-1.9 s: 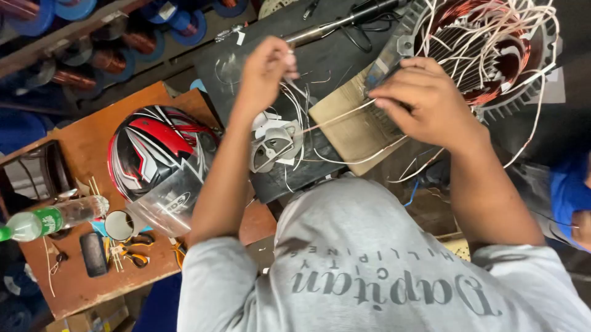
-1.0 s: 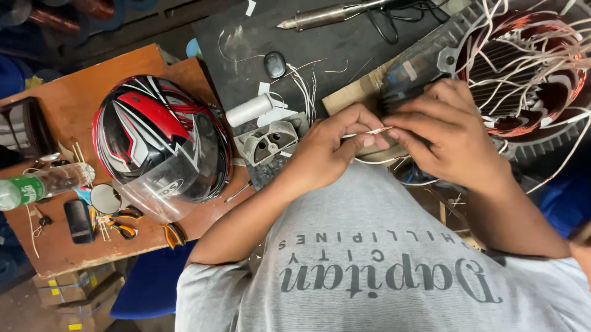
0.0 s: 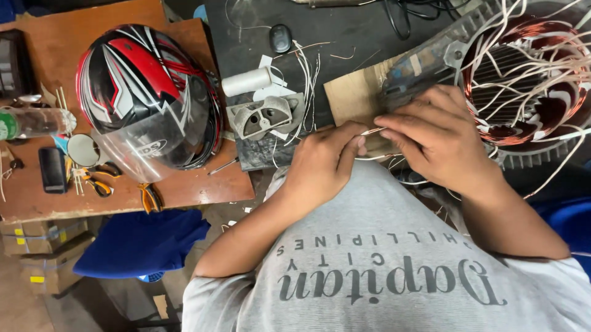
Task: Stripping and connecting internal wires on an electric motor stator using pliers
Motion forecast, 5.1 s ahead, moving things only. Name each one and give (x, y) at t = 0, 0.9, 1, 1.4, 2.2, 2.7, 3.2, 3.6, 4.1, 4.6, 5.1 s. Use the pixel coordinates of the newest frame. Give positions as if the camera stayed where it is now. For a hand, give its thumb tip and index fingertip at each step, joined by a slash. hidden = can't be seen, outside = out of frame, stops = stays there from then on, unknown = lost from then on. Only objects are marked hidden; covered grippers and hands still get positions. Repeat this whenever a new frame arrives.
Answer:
white stator lead wire with copper tip: (379, 129) (372, 135) (370, 135) (373, 139) (381, 113) (381, 128) (385, 157) (374, 111) (379, 103) (379, 121) (423, 109)
short white insulated wire: (364, 134) (364, 138) (334, 141) (346, 145) (325, 131) (339, 131) (345, 130) (349, 129) (282, 131) (293, 142) (351, 118)
left hand: (358, 140)/(368, 132) (371, 145)/(366, 130) (358, 147)/(340, 143) (352, 122)/(371, 111) (367, 147)/(360, 102) (373, 160)/(388, 150) (389, 143)/(381, 140) (383, 92)/(379, 100) (374, 136)/(378, 126) (380, 122)/(382, 115) (368, 119)/(373, 118)
right hand: (383, 128)/(377, 118) (377, 127)/(380, 128) (379, 127)/(381, 128) (383, 133)/(380, 136) (388, 114)/(387, 114) (389, 110)/(388, 118) (386, 112)/(387, 122) (381, 114)/(381, 122) (383, 113)/(384, 120) (382, 114)/(384, 122) (404, 135)/(403, 132)

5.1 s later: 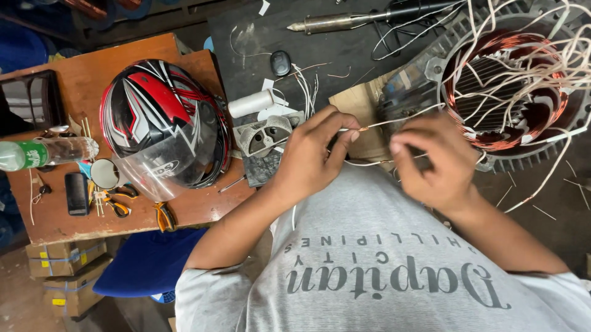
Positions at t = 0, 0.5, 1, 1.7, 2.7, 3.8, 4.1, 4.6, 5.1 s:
white stator lead wire with copper tip: (404, 119) (401, 118) (360, 123) (376, 116) (385, 108) (359, 116) (375, 116) (403, 107) (392, 114)
short white insulated wire: (340, 131) (338, 131) (338, 128) (333, 127) (278, 179) (275, 187) (344, 114) (338, 112) (339, 121)
left hand: (356, 131)/(360, 129) (355, 130)/(361, 134) (348, 128)/(349, 127) (344, 120)/(353, 119) (358, 109)/(356, 107) (355, 117)/(352, 111) (357, 116)/(352, 115) (357, 115)/(355, 115) (352, 121)/(357, 118)
right hand: (393, 144)/(392, 141) (383, 153)/(372, 150) (366, 113)/(361, 118) (365, 107)/(361, 116) (402, 87)/(417, 97) (362, 113)/(361, 116) (364, 116)/(361, 105) (363, 134)/(360, 130) (370, 135)/(369, 139)

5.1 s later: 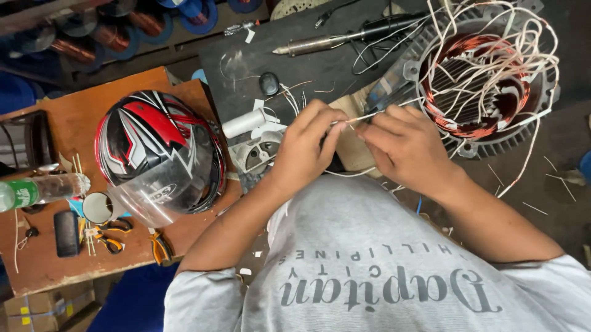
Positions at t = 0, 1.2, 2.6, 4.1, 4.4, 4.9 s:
white stator lead wire with copper tip: (380, 113) (357, 107) (353, 108) (373, 99) (383, 101) (341, 104)
short white insulated wire: (332, 124) hidden (291, 193) (268, 155) (272, 152) (265, 155)
left hand: (344, 123)/(349, 119) (342, 110)/(339, 105) (340, 110)/(348, 110) (335, 101)/(341, 100) (340, 102)/(345, 104) (333, 102)/(336, 105)
right hand: (363, 134)/(362, 138) (346, 97)/(344, 107) (361, 122)/(366, 127) (360, 127)/(364, 116) (368, 140)/(361, 125) (363, 107)/(339, 96)

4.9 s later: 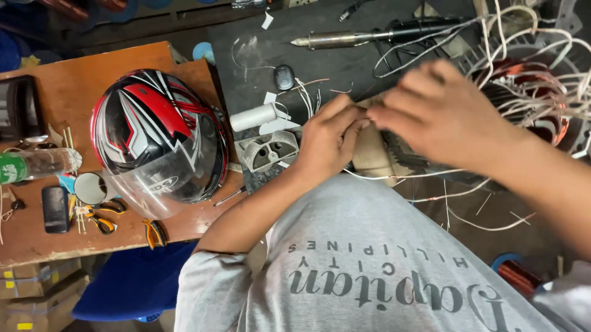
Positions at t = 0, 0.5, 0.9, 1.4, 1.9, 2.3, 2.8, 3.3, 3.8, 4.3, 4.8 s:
white stator lead wire with copper tip: (371, 120) (392, 114) (387, 111) (398, 114) (396, 124) (384, 125) (388, 122) (417, 122) (384, 124) (401, 122) (392, 132)
short white insulated wire: (284, 165) (285, 158) (286, 158) (288, 157) (293, 158) (283, 162) (284, 160) (354, 124) (284, 165) (292, 157) (290, 172)
left hand: (364, 117)/(366, 121) (368, 115)/(370, 109) (369, 114)/(368, 111) (371, 113)/(372, 111) (370, 126)/(375, 125) (367, 134)/(369, 130) (366, 124)/(371, 119) (372, 122)/(377, 125) (367, 128)/(373, 125) (369, 125)/(370, 119) (374, 136)/(368, 134)
right hand: (394, 124)/(371, 111) (373, 86)/(375, 88) (377, 103)/(381, 108) (413, 134)/(411, 128) (392, 154)/(382, 141) (375, 105)/(386, 112) (381, 114)/(381, 126) (374, 144)/(383, 128) (380, 101)/(384, 108) (375, 119)/(378, 130) (399, 120)/(394, 120)

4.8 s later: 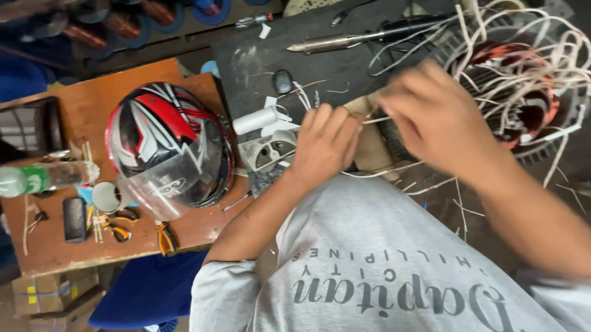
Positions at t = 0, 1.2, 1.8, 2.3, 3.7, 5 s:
white stator lead wire with copper tip: (379, 120) (374, 116) (380, 104) (402, 103) (375, 113) (374, 131)
short white insulated wire: (284, 164) (279, 164) (295, 162) (294, 178) (257, 143) (274, 159)
left hand: (362, 125)/(356, 125) (361, 124)/(360, 125) (349, 108)/(364, 96) (360, 107)/(365, 103) (357, 117)/(356, 115) (359, 133)/(365, 127)
right hand: (385, 108)/(379, 108) (373, 103)/(375, 106) (369, 95)/(382, 105) (368, 136)/(375, 115) (363, 96)/(364, 109) (374, 143)/(379, 133)

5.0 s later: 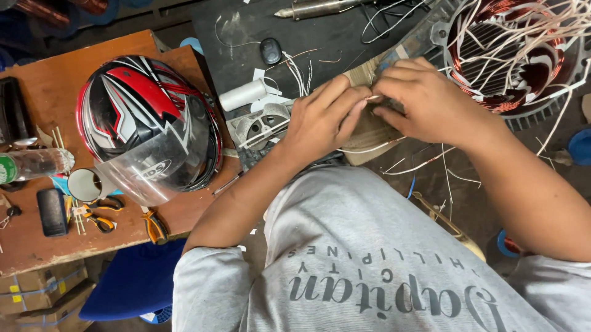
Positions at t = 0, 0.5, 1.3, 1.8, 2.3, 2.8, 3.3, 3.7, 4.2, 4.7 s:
white stator lead wire with copper tip: (377, 97) (372, 92) (371, 93) (366, 101) (368, 100) (372, 105) (371, 100) (367, 104) (382, 96) (369, 94)
short white insulated wire: (270, 131) (272, 131) (277, 144) (276, 137) (278, 148) (277, 134) (288, 142) (281, 134) stops
left hand: (362, 98)/(368, 92) (361, 99)/(368, 95) (358, 95)/(361, 97) (359, 99)/(361, 104) (354, 99)/(359, 105) (364, 106)/(368, 107) (360, 100)/(366, 103) (360, 103)/(366, 106) (359, 97)/(364, 102) (359, 97)/(365, 101)
right hand: (375, 111)/(381, 100) (368, 109)/(371, 93) (374, 100)/(372, 93) (373, 104)/(373, 104) (368, 105)/(375, 93) (371, 95)/(374, 105) (375, 104)/(374, 97) (378, 101)/(370, 98) (380, 99)/(378, 84) (371, 100)/(374, 98)

